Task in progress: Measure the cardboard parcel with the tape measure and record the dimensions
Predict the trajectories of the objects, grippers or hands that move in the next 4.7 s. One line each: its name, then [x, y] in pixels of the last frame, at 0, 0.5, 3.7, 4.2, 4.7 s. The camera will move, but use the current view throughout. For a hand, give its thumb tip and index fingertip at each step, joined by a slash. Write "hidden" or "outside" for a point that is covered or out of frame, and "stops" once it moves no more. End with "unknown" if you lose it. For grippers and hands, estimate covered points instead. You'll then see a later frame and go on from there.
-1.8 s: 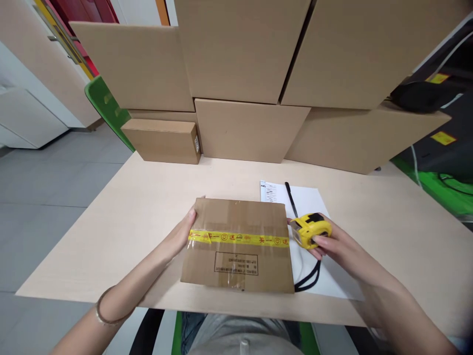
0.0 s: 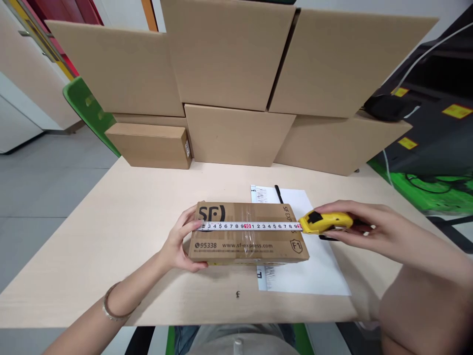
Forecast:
cardboard parcel with yellow tape: [248, 232] [245, 245] hidden [239, 257] [240, 257]
yellow tape measure: [326, 222] [209, 223] [246, 246] stops
black pen: [279, 195] [279, 195] [291, 196] [291, 194] [280, 202]
left hand: [206, 269]/[201, 224] [204, 267]/[187, 209] unknown
right hand: [330, 232]/[314, 215] [208, 234]/[193, 219] [263, 202]/[263, 202] [263, 201]/[266, 204] [283, 204]/[291, 218]

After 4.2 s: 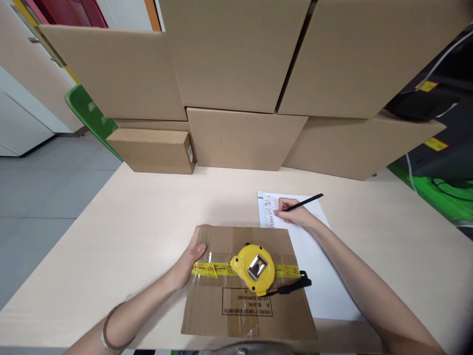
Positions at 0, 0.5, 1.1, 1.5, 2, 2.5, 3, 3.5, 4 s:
cardboard parcel with yellow tape: [246, 279] [248, 279] [243, 283] [243, 282] [248, 277] [249, 277] [248, 283] [245, 293] [249, 279]
yellow tape measure: [254, 268] [254, 268] [236, 262] [208, 261] [330, 262] [327, 259] [208, 253] [312, 342] [278, 255]
black pen: [302, 203] [290, 213] [295, 228] stops
left hand: [209, 240]/[216, 237] [204, 244]/[217, 243] [188, 233]/[216, 239] [185, 238]/[215, 229] [203, 255]/[218, 240] [204, 254]/[218, 240] [188, 242]/[215, 230] [234, 326]/[252, 286] outside/[294, 343]
right hand: [271, 209]/[274, 212] [293, 214]/[302, 229] [237, 275]/[235, 248] [207, 280]/[190, 247] [325, 276]/[320, 253] [323, 274]/[315, 251] [203, 267]/[193, 245] [334, 351]/outside [290, 256]/[266, 258]

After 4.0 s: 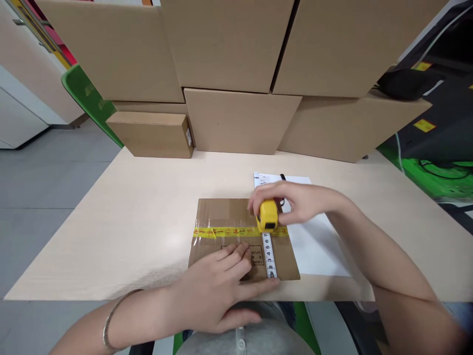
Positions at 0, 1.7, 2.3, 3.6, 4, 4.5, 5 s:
cardboard parcel with yellow tape: [242, 238] [236, 241] [254, 223] [254, 223] [253, 231] [244, 237] [243, 236]
yellow tape measure: [268, 216] [321, 230] [262, 188] [335, 202] [214, 202] [261, 217] [249, 239]
left hand: [263, 326]/[279, 282] [184, 214]/[192, 191] [209, 256]/[189, 197] [207, 253]/[206, 211] [209, 255]/[189, 195] [204, 208]/[213, 200] [199, 209]/[209, 197]
right hand: [278, 216]/[257, 218] [318, 239]/[307, 230] [254, 202]/[254, 178] [326, 212]/[321, 195] [218, 213]/[218, 199] [259, 212]/[255, 200] [265, 212]/[272, 217]

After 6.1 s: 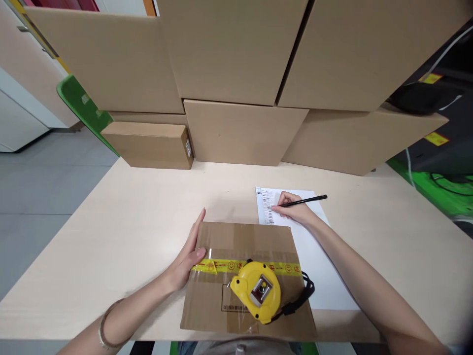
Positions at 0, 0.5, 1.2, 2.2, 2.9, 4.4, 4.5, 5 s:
cardboard parcel with yellow tape: [247, 276] [247, 282] [248, 282] [242, 262] [244, 264] [245, 263] [246, 267] [239, 268]
yellow tape measure: [257, 290] [257, 290] [257, 290] [257, 290] [224, 251] [235, 243] [209, 252] [294, 311]
black pen: [303, 201] [302, 203] [303, 204] [294, 228] stops
left hand: [201, 247]/[203, 212] [203, 252]/[210, 218] [204, 251]/[211, 219] [200, 239]/[204, 212] [179, 224]/[212, 224] [189, 233]/[213, 222] [176, 229]/[211, 218] [206, 251]/[215, 225]
right hand: [271, 207]/[284, 206] [270, 205]/[271, 207] [270, 207]/[269, 206] [299, 204]/[300, 216] [225, 256]/[225, 231] [242, 250]/[227, 236] [218, 253]/[194, 238] [303, 294]/[277, 289]

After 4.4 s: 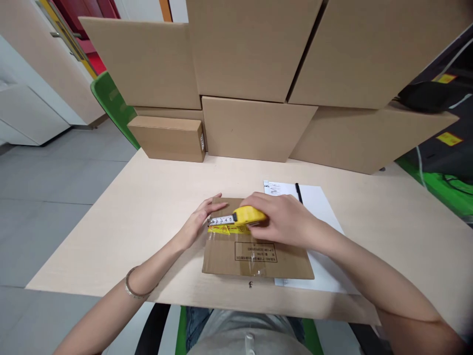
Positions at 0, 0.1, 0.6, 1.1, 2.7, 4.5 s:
cardboard parcel with yellow tape: [256, 240] [257, 243] [251, 240] [256, 238] [252, 235] [265, 226]
yellow tape measure: [250, 216] [228, 221] [301, 264] [282, 233] [338, 231] [331, 207]
left hand: [207, 211]/[227, 205] [196, 207]/[225, 202] [222, 225]/[230, 204] [275, 316]/[290, 275] [201, 210]/[215, 194] [216, 255]/[219, 211]
right hand: [254, 227]/[240, 214] [233, 227]/[212, 214] [309, 260]/[286, 251] [291, 232]/[271, 234] [333, 233]/[330, 230] [323, 218]/[316, 198]

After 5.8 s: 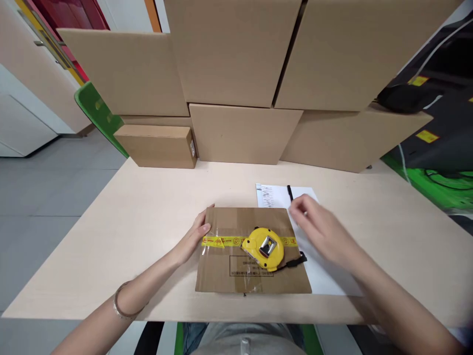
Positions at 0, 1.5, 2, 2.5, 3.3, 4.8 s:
yellow tape measure: [265, 248] [265, 248] [265, 248] [265, 248] [270, 267] [332, 247]
black pen: [290, 194] [301, 194] [297, 192] [283, 184] [288, 203] [288, 203]
right hand: [284, 211]/[287, 215] [270, 201]/[268, 200] [269, 203]/[267, 200] [275, 204]/[279, 205] [261, 280]/[264, 249] [324, 261]/[313, 244]

